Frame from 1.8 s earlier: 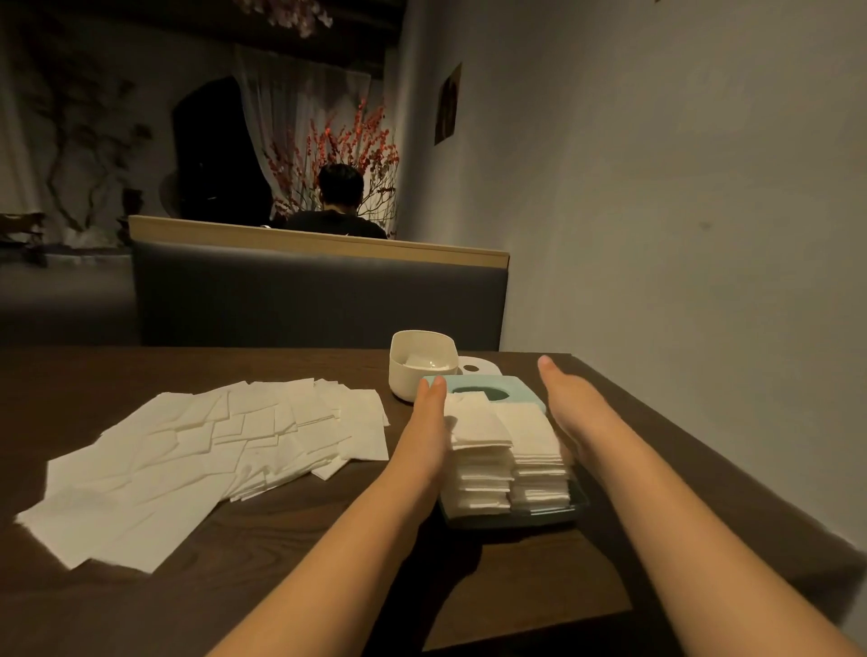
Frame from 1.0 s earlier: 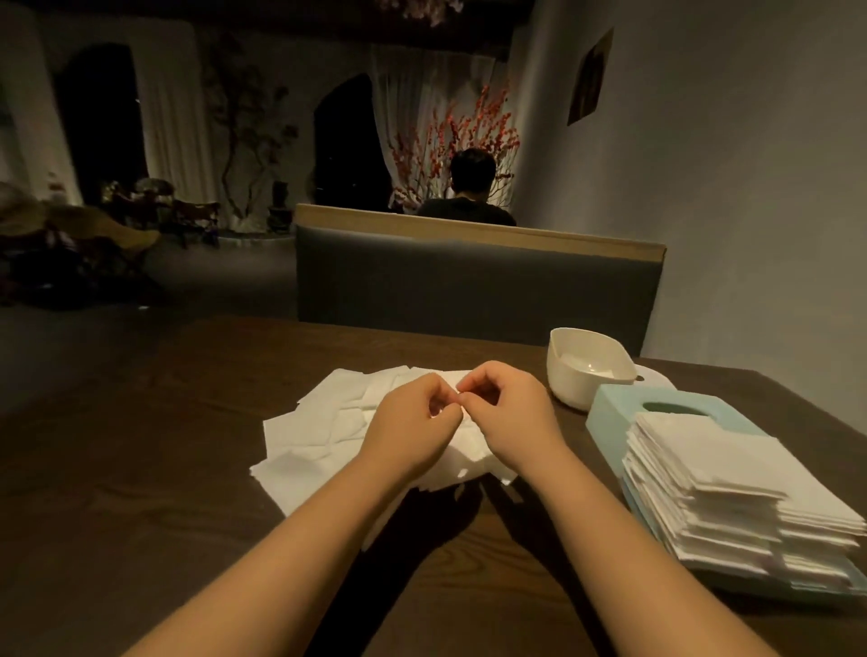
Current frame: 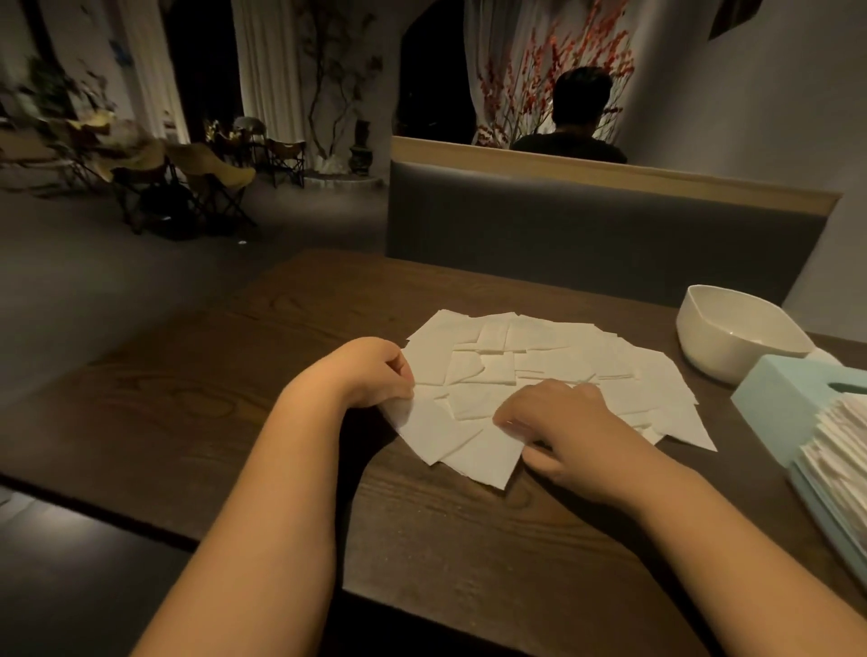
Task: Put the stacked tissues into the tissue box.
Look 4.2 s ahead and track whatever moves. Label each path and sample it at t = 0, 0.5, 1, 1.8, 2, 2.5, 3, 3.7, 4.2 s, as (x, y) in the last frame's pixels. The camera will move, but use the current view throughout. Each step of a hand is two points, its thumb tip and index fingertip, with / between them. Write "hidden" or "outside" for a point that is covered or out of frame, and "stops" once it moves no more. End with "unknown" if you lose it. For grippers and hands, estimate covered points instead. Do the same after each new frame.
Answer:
stack of white folded tissues: (463, 440) (446, 424) (440, 420) (522, 412) (530, 405) (536, 396) (521, 379) (544, 392) (531, 384)
left hand: (408, 392)/(413, 386) (413, 388)/(421, 387) (403, 323)/(424, 337) (502, 391)/(503, 404) (500, 362)/(502, 371) (559, 353)/(552, 368) (500, 353)/(515, 352) (519, 350)/(537, 356) (517, 343)/(533, 352)
right hand: (519, 434)/(501, 425) (479, 444)/(438, 425) (460, 427)/(441, 428) (519, 383)/(525, 358) (542, 370)/(549, 352) (538, 351)/(553, 343) (554, 374)/(541, 371) (559, 340)/(558, 321) (552, 340)/(554, 318)

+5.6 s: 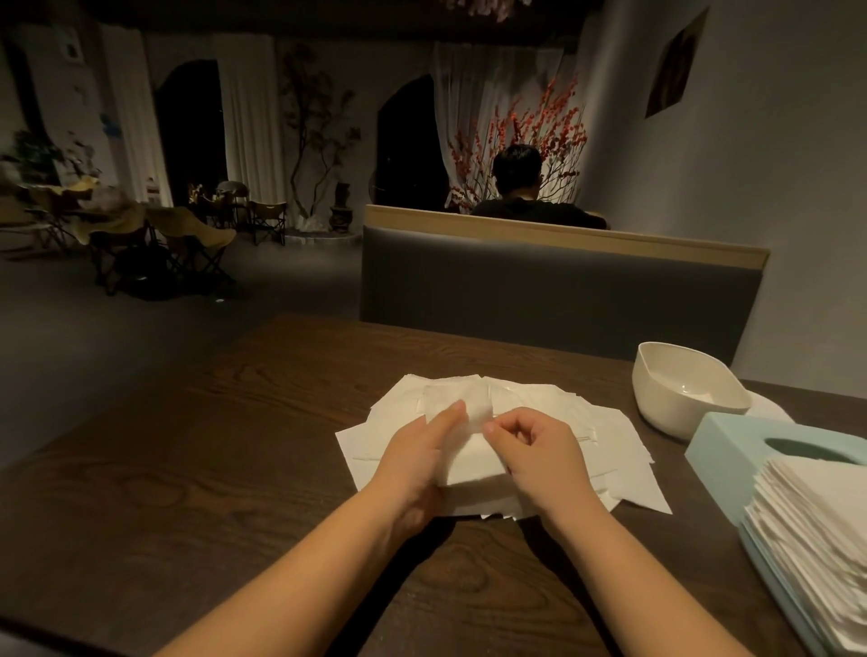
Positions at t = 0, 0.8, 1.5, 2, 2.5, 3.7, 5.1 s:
stack of white folded tissues: (463, 436) (498, 399) (450, 386) (430, 382) (416, 381) (487, 424) (510, 428)
left hand: (465, 405)/(475, 417) (495, 386)/(503, 387) (448, 375)/(448, 380) (430, 373)/(427, 374) (413, 371)/(418, 368) (479, 407)/(494, 419) (490, 389)/(510, 412)
right hand: (484, 422)/(480, 433) (572, 424)/(567, 428) (539, 475)/(508, 424) (502, 432)/(490, 431) (550, 414)/(533, 391) (568, 377)/(560, 371) (531, 399)/(534, 425)

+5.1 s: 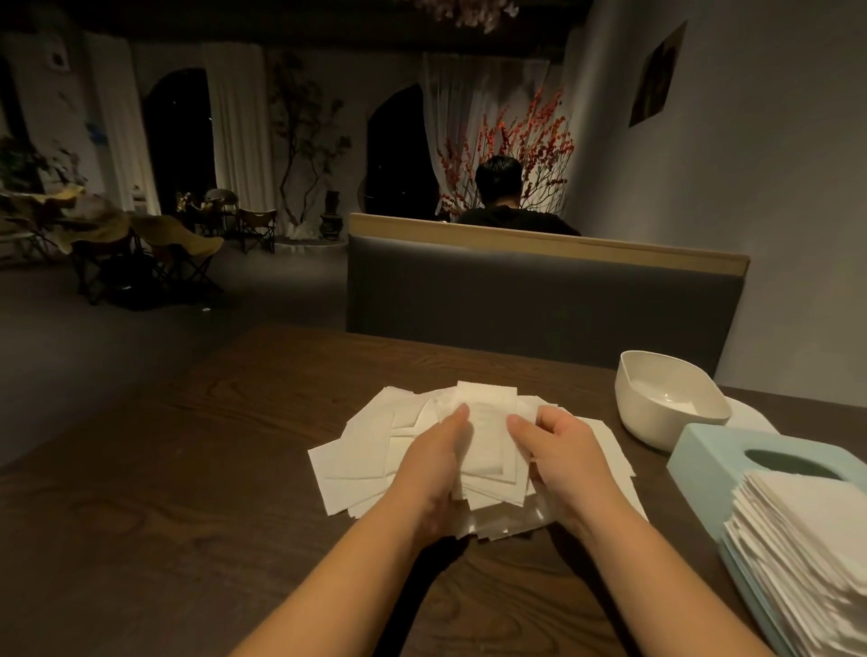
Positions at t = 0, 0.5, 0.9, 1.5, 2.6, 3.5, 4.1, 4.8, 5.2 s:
stack of white folded tissues: (488, 444) (497, 452) (525, 453) (606, 574) (592, 573) (589, 552) (591, 555) (546, 529) (530, 511)
left hand: (466, 404)/(487, 427) (507, 450)/(512, 433) (523, 442)/(533, 435) (593, 583)/(571, 471) (557, 571)/(572, 520) (585, 579)/(547, 457) (571, 572)/(543, 451) (576, 483)/(607, 518) (563, 510)/(570, 480)
right hand: (508, 413)/(512, 440) (521, 393)/(510, 386) (527, 462)/(523, 447) (607, 576)/(617, 517) (608, 586)/(623, 508) (588, 573)/(598, 507) (601, 572)/(606, 506) (560, 490)/(560, 435) (550, 489)/(569, 467)

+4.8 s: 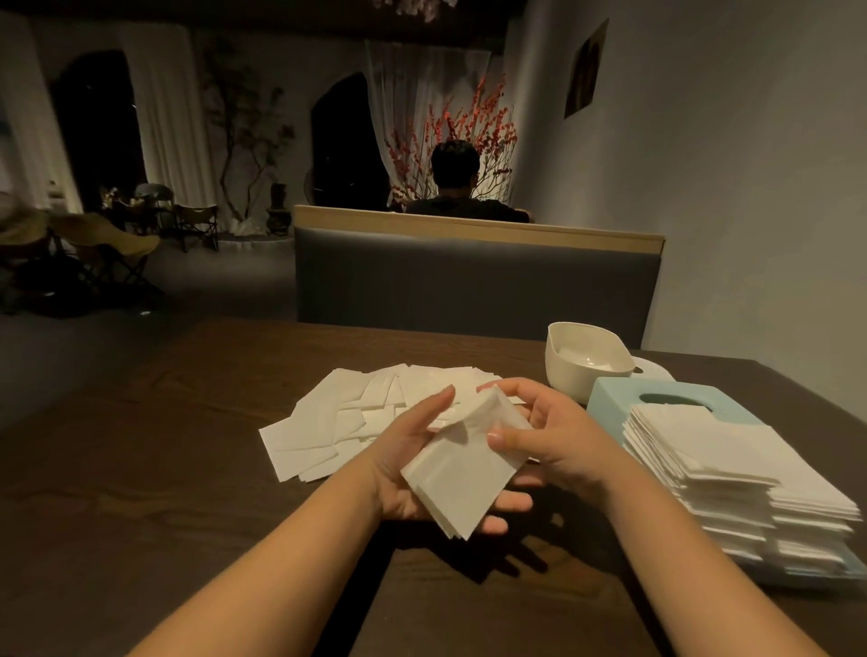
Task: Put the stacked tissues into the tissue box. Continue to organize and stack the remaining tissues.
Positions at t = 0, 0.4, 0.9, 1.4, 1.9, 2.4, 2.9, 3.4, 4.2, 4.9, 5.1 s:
stack of white folded tissues: (467, 463) (460, 458) (458, 472) (459, 473) (458, 481) (506, 464) (518, 493) (509, 491) (561, 434) (774, 433) (753, 439)
left hand: (481, 416)/(519, 451) (482, 448)/(496, 430) (484, 451)/(495, 451) (474, 424)/(494, 452) (473, 425)/(496, 463) (479, 453)/(490, 436) (484, 492)/(498, 431) (487, 500)/(481, 442) (580, 421)/(567, 364) (669, 366)/(631, 362) (663, 375)/(632, 371)
right hand: (480, 432)/(480, 388) (477, 436)/(491, 416) (488, 426)/(491, 426) (487, 423)/(474, 408) (475, 430)/(467, 415) (532, 450)/(530, 444) (529, 492)/(530, 443) (527, 501)/(525, 469) (554, 411)/(547, 396) (793, 414)/(792, 421) (777, 425)/(782, 439)

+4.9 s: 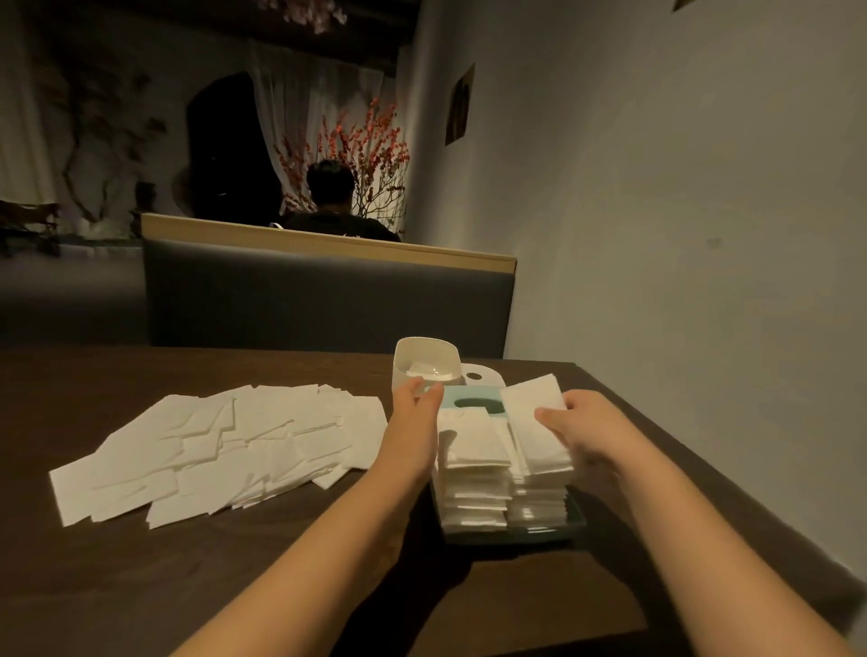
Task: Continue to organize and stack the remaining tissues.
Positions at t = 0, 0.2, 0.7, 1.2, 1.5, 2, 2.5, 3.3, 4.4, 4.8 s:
stack of white folded tissues: (538, 424) (525, 431) (527, 448) (549, 448) (549, 448) (549, 448) hidden hidden hidden hidden
stack of white folded tissues: hidden hidden hidden hidden hidden hidden (271, 424) (283, 419) (251, 454) (242, 467)
left hand: (445, 378)/(428, 375) (444, 385)/(433, 383) (446, 392)/(433, 386) (408, 385)/(417, 382) (311, 413)/(316, 411) (232, 442)/(222, 413) (160, 409)/(163, 391) (201, 415)/(214, 399) (229, 457)/(272, 449) (234, 423)/(266, 453)
right hand: (537, 409)/(539, 414) (528, 418)/(530, 429) (521, 407)/(522, 432) (409, 383)/(400, 377) (321, 416)/(308, 411) (270, 441)/(288, 410) (321, 441)/(315, 404) (324, 415)/(313, 407) (288, 410)/(279, 410) (252, 435)/(260, 430)

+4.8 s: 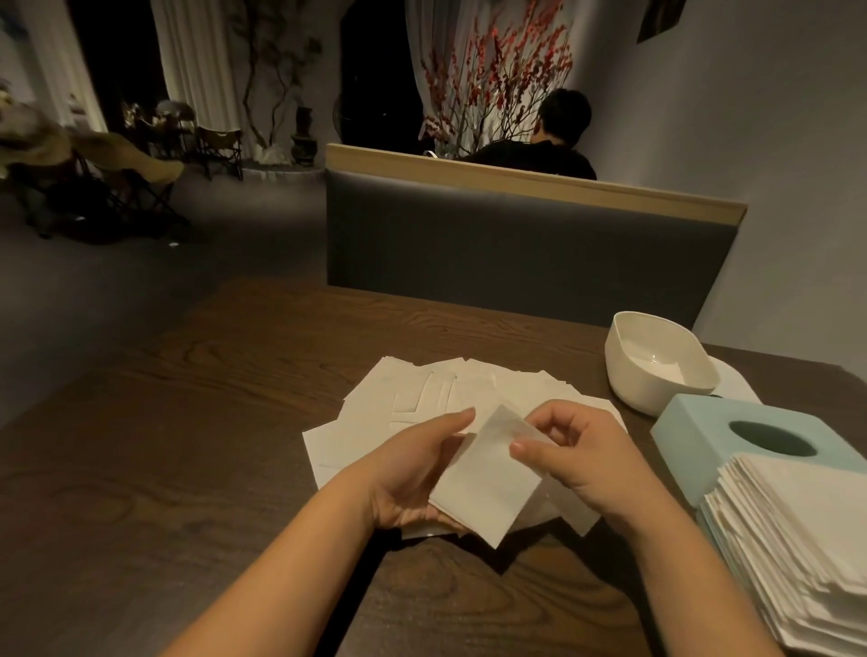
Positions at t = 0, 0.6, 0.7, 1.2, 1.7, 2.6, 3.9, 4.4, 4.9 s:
stack of white folded tissues: (490, 474) (380, 382) (382, 384) (400, 385) (459, 449) (451, 407) (353, 369) (395, 382) (469, 430)
left hand: (482, 422)/(505, 455) (376, 377)/(387, 375) (377, 379)/(390, 375) (395, 380)/(407, 365) (451, 403)/(476, 424) (450, 395)/(476, 391) (349, 366)/(350, 353) (397, 379)/(407, 358) (460, 414)/(474, 404)
right hand: (506, 442)/(513, 437) (506, 470)/(473, 407) (496, 444)/(476, 395) (508, 392)/(496, 385) (485, 421)/(476, 405) (468, 381)/(466, 392) (498, 364)/(491, 350) (516, 380)/(509, 374) (477, 390)/(484, 379)

